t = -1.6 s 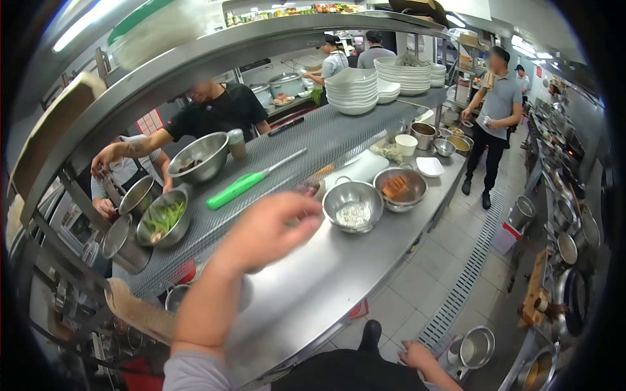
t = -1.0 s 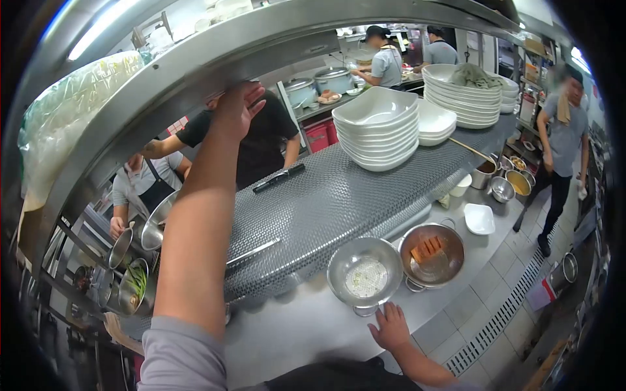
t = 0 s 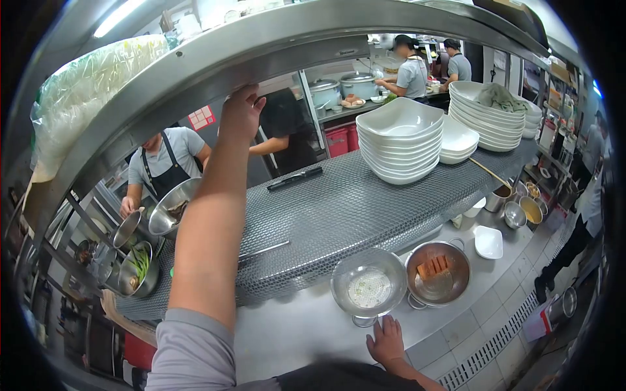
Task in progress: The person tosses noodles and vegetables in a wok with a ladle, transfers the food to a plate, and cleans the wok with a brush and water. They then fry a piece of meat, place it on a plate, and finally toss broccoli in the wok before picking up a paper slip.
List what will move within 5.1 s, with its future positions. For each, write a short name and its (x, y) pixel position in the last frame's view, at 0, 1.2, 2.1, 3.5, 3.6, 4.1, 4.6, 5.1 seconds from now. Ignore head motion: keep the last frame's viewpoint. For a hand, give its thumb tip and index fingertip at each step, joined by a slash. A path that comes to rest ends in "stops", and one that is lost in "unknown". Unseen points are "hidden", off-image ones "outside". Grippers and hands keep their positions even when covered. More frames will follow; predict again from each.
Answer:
left hand: (250, 87)/(249, 81) (318, 74)/(315, 69) (361, 99)/(357, 99) outside outside outside outside outside
right hand: (369, 337)/(377, 321) (370, 336)/(378, 320) (370, 337)/(378, 321) outside unknown

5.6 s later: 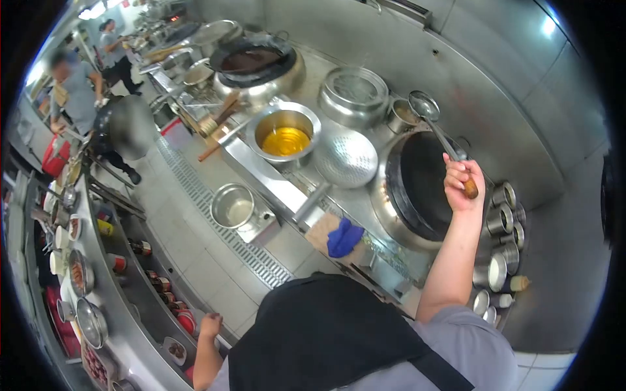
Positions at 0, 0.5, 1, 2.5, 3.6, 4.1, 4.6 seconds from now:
steel ladle with wooden handle: (442, 140) (459, 179) (376, 108) (456, 160) (398, 107) (462, 182) (419, 113)
left hand: (221, 318)/(220, 317) (229, 331)/(225, 330) (254, 361)/(251, 361) (233, 343)/(232, 346) (232, 347)/(230, 346) (227, 334)/(226, 334) (232, 339)/(229, 338)
right hand: (463, 160)/(447, 154) (457, 214)/(456, 216) (377, 113)/(380, 118) (449, 178)/(445, 176) (411, 114)/(411, 118) (472, 203)/(462, 199) (424, 141)/(423, 141)

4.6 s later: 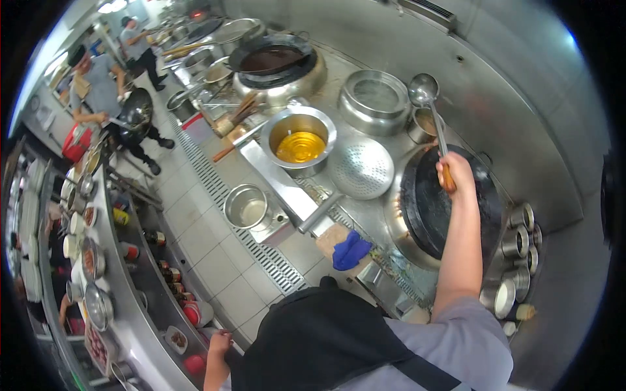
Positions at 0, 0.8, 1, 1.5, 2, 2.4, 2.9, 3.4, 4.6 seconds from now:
steel ladle with wooden handle: (437, 127) (395, 109) (440, 128) (475, 250) (373, 230) (348, 219) hidden hidden hidden
left hand: (231, 336)/(229, 334) (244, 366)/(243, 363) (225, 344)/(223, 339) (243, 368)/(244, 364) (242, 369)/(243, 367) outside outside outside outside
right hand: (441, 158)/(440, 158) (416, 110)/(405, 108) (458, 145)/(444, 136) (460, 268)/(463, 261) (376, 250)/(380, 258) (339, 232)/(345, 231) (214, 316)/(206, 310) (227, 370)/(218, 360) outside

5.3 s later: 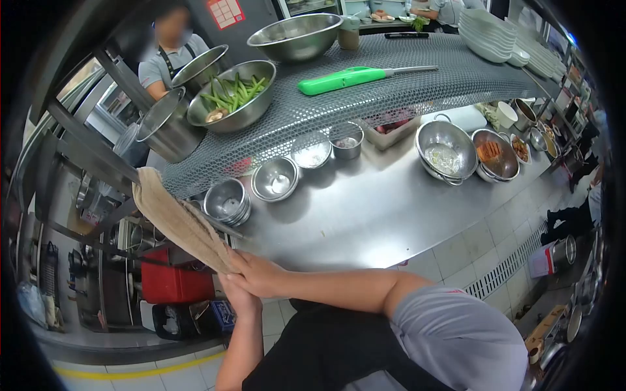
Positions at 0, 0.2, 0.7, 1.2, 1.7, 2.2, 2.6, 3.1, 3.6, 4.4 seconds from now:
beige towel: (182, 222) (185, 221) (185, 216) (185, 216) (185, 201) (179, 204) (186, 229) (184, 242) (187, 246) (187, 240)
left hand: (231, 266)/(226, 251) (248, 267)/(246, 258) (260, 275)/(262, 267) (258, 267)/(259, 257) (216, 238)/(214, 230) (183, 237)/(185, 224) (188, 254)/(198, 241) (189, 279)/(208, 272) (237, 321)/(242, 327) (232, 366)/(232, 366)
right hand: (234, 273)/(228, 248) (243, 266)/(240, 247) (333, 272)/(334, 268) (353, 271)/(355, 268) (234, 247)/(239, 218) (178, 250)/(184, 237) (222, 282)/(228, 280) (173, 290)/(183, 274) (187, 286)/(195, 280) (207, 273)/(209, 284)

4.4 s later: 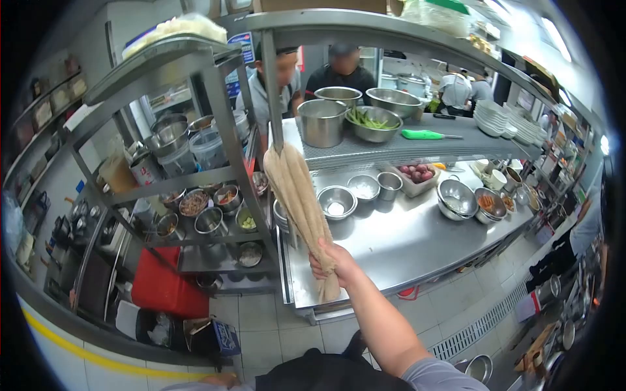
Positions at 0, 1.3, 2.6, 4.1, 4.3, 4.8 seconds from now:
beige towel: (302, 210) (303, 204) (288, 187) (288, 196) stops
small steel bowl: hidden hidden hidden (390, 293) (395, 335) hidden
broccoli florets: hidden hidden hidden (391, 283) (394, 328) hidden
left hand: (240, 384)/(239, 385) (262, 310)/(263, 318) (322, 238)/(323, 234) (344, 289)/(346, 289) (347, 293)/(349, 294) (367, 355)/(368, 355)
right hand: (321, 238)/(311, 253) (339, 247)/(337, 259) (310, 232)/(320, 232) (388, 307)/(396, 304) (381, 349)/(389, 349) outside

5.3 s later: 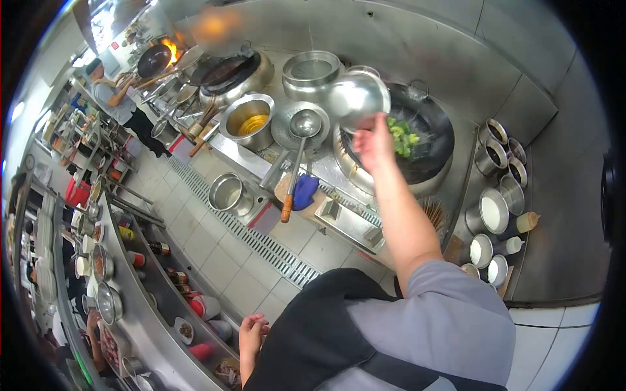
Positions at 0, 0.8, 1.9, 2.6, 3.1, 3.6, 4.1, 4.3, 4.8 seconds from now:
small steel bowl: (358, 101) (190, 326) (144, 360) stops
white paper slip: hidden hidden hidden (67, 306) (67, 307) (64, 305) (40, 309) hidden (39, 316)
left hand: (258, 319)/(259, 316) (188, 357)/(182, 359) (156, 345)/(159, 347) (143, 330)/(146, 336) (151, 326)/(156, 331) (148, 326)/(153, 331) (167, 350)/(169, 356) (173, 360)/(175, 367) (174, 361)/(176, 366)
right hand: (380, 116)/(360, 126) (183, 335)/(178, 330) unknown

